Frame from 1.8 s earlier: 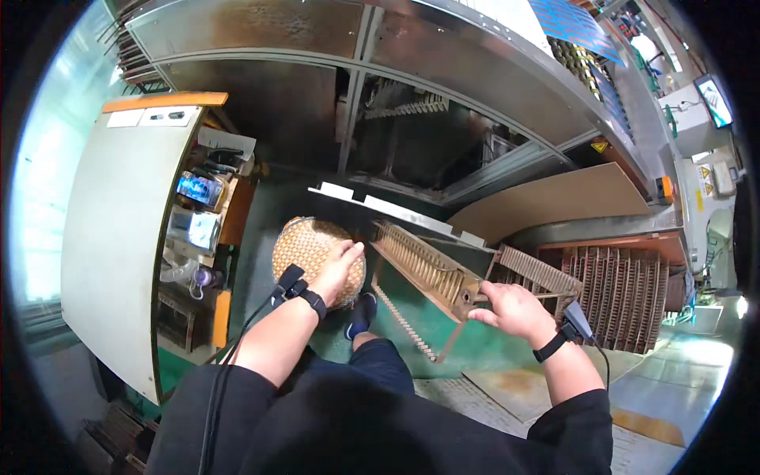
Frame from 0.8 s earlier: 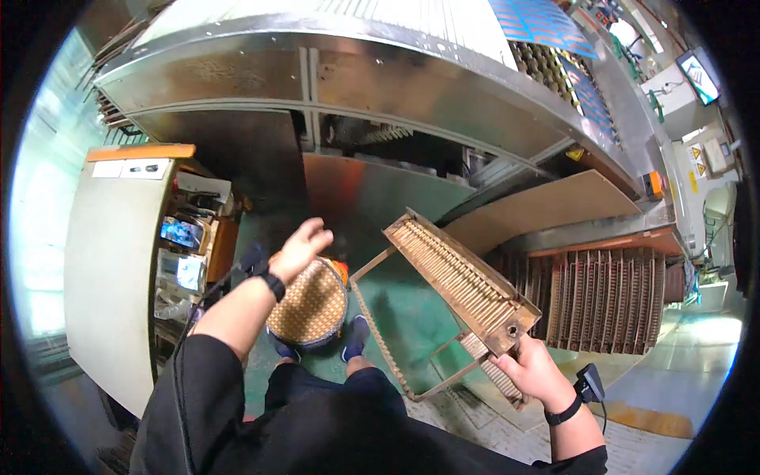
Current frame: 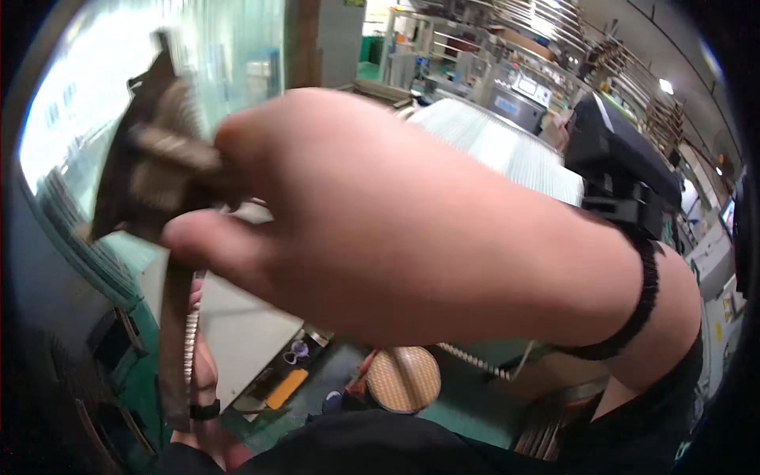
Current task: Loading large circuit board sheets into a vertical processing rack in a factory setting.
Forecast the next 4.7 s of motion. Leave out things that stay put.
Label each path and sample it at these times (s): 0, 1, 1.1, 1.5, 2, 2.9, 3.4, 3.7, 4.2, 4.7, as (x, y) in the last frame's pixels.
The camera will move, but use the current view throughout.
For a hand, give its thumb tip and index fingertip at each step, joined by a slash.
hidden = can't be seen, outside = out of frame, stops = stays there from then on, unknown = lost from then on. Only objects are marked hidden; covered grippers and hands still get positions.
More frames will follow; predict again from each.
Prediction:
rusty slotted metal rack: (178, 226) (246, 287) (266, 270) stops
stainless steel cover panel: (479, 331) (479, 331) (479, 331) (479, 331) (461, 346) (452, 366) (476, 365) (476, 358) (474, 353) (476, 351)
left hand: (180, 322)/(193, 297) (276, 417)/(280, 413) (291, 400)/(295, 396) (365, 384)/(365, 385) (461, 354)/(451, 357) (467, 352)/(462, 351) (494, 347)/(488, 347) (498, 341)/(492, 342) stops
right hand: (216, 245)/(277, 233) (214, 387)/(215, 378) (285, 383)/(288, 375) (509, 334)/(515, 317) (506, 355)/(509, 345) (507, 381)/(499, 368) (532, 378)/(524, 365) (534, 376)/(527, 361) stops

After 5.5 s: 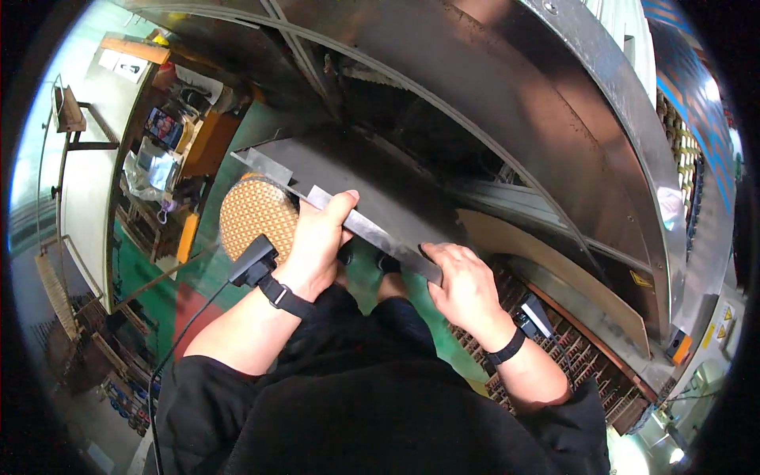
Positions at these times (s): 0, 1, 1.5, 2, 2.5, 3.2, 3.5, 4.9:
stainless steel cover panel: (356, 196) (367, 192) (383, 183) (411, 155) (412, 140) (404, 137) (401, 138) (411, 129)
left hand: (353, 187)/(348, 187) (343, 184)/(349, 184) (370, 147)/(371, 150) (402, 96)/(379, 114) (396, 80)/(407, 91) (386, 85)/(386, 107) (395, 87)/(389, 105) (385, 84)/(386, 102)
right hand: (441, 281)/(432, 248) (441, 273)/(433, 244) (459, 248)/(458, 209) (664, 233)/(686, 182) (676, 143)/(677, 97) (691, 160)/(683, 126) (695, 158)/(688, 126) (689, 163)/(681, 128)

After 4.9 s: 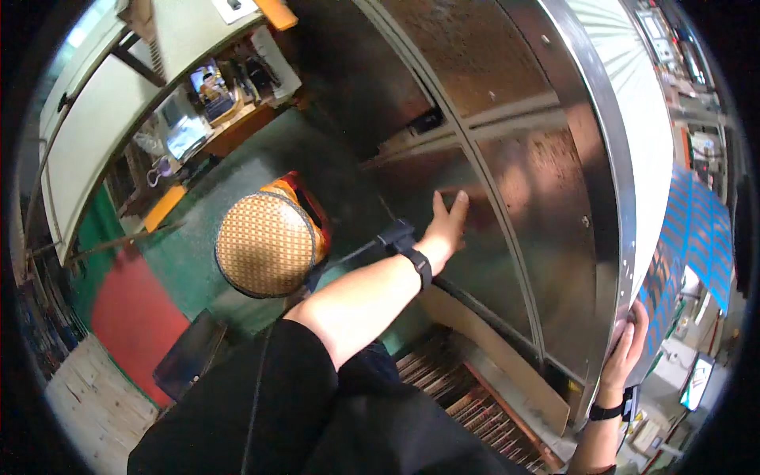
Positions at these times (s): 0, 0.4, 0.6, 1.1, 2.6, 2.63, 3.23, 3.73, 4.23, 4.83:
stainless steel cover panel: (457, 232) (464, 250) (467, 250) (466, 249) (464, 248) (463, 248) (463, 256) (466, 252) (467, 256) (471, 264)
left hand: (463, 192)/(440, 193) (478, 209)/(454, 193) (498, 237)/(462, 199) (503, 239)/(476, 202) (486, 229)/(459, 184) (485, 227)/(458, 182) (477, 226)/(463, 181) (485, 231)/(473, 183) (494, 232)/(495, 187) (523, 305)/(522, 256)
right hand: (633, 326)/(637, 304) (636, 320)/(639, 300) (638, 313)/(641, 293) (634, 301)/(637, 285) (631, 307)/(636, 294) stops

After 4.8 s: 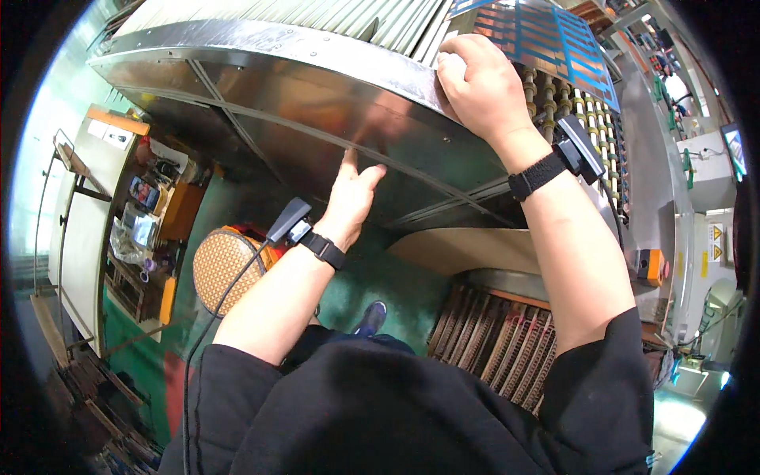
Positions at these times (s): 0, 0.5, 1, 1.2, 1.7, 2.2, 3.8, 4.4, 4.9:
left hand: (383, 169)/(361, 137) (373, 178)/(350, 150) (329, 223)/(313, 199) (283, 301)/(272, 279) (268, 342)/(255, 324) (272, 353)/(258, 338) (277, 360)/(262, 342) (216, 354)/(207, 341) (219, 362)/(210, 351)
right hand: (444, 58)/(448, 52) (449, 56)/(453, 47) (456, 58)/(456, 46) (461, 54)/(461, 45) (476, 51)/(471, 34) outside (339, 390)/(335, 384) (403, 312)/(407, 308) (337, 199)/(337, 181)

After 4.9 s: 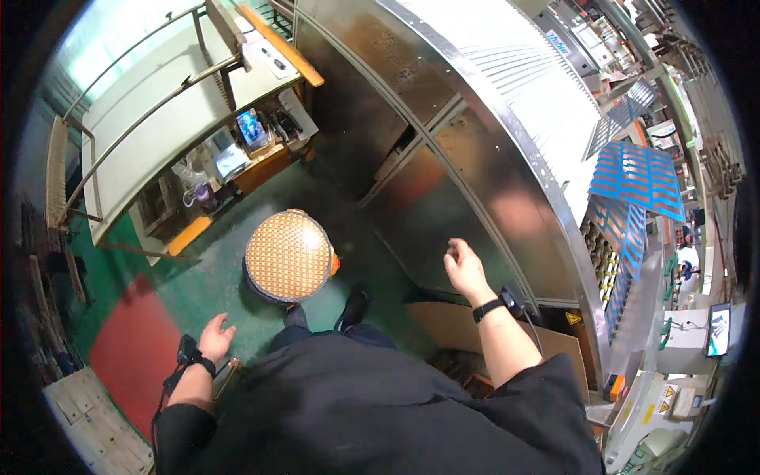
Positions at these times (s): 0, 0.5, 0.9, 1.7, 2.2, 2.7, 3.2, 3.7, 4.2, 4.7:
left hand: (235, 330)/(226, 314) (264, 330)/(252, 312) (258, 313)/(247, 294) (196, 292)/(191, 282) (220, 300)/(213, 285) (189, 283)/(186, 268) (181, 268)/(181, 257) (224, 270)/(228, 253) (267, 267)/(273, 250) (245, 265)/(252, 251)
right hand: (448, 258)/(452, 244) (448, 232)/(458, 213) (448, 231)/(456, 212) (471, 223)/(477, 209) (427, 238)/(428, 228) (403, 299)/(404, 293) (303, 290)/(307, 284) (404, 347)/(406, 348) (420, 388)/(418, 387) (389, 404)/(390, 406)

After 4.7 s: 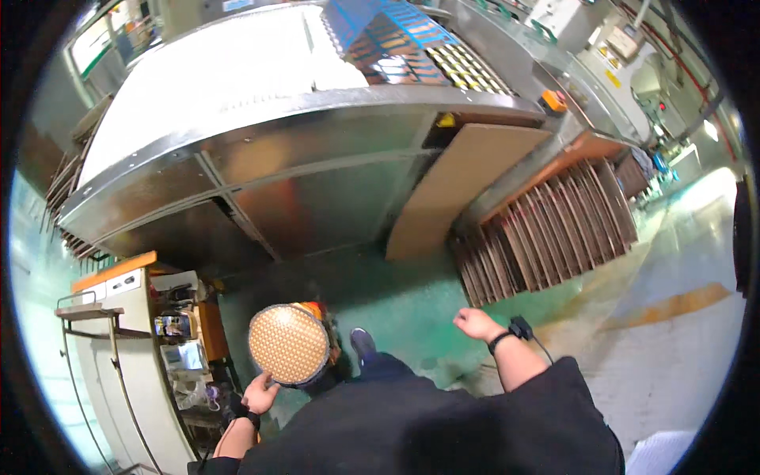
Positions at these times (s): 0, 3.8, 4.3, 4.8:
right hand: (455, 320)/(460, 319) (467, 270)/(471, 271) (419, 296)/(427, 297) (373, 294)/(387, 279)

